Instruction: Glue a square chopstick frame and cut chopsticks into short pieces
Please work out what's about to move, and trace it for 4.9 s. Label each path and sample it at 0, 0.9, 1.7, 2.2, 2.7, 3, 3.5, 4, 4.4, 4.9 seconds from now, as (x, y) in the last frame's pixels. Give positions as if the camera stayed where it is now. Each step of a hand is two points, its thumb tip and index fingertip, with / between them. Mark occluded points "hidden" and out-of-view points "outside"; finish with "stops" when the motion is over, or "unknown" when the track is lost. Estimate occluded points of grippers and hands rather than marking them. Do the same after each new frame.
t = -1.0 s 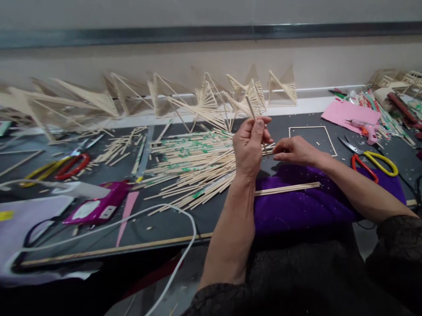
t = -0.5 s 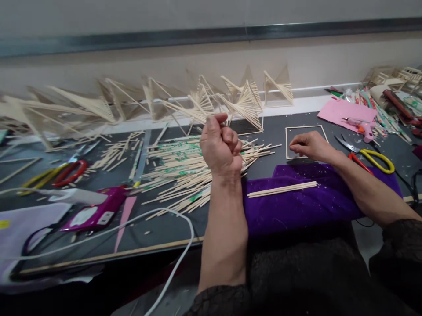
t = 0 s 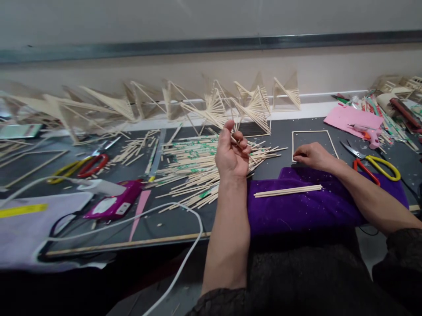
wooden chopstick: (234, 133) (319, 172) (324, 171) (322, 171) (300, 151) (245, 132) (269, 135) (273, 142) (276, 142) (277, 144)
wooden chopstick: hidden hidden hidden (247, 149) (249, 137) (272, 120) (271, 130) (273, 134) (277, 141) (278, 144)
left hand: (224, 125)/(230, 123) (313, 170)/(311, 166) (316, 171)/(310, 170) (315, 171)/(311, 169) (297, 154)/(302, 159) (250, 126)/(260, 129) (277, 137)/(278, 132) (283, 142)/(281, 141) (285, 146)/(285, 146) (287, 145)/(288, 145)

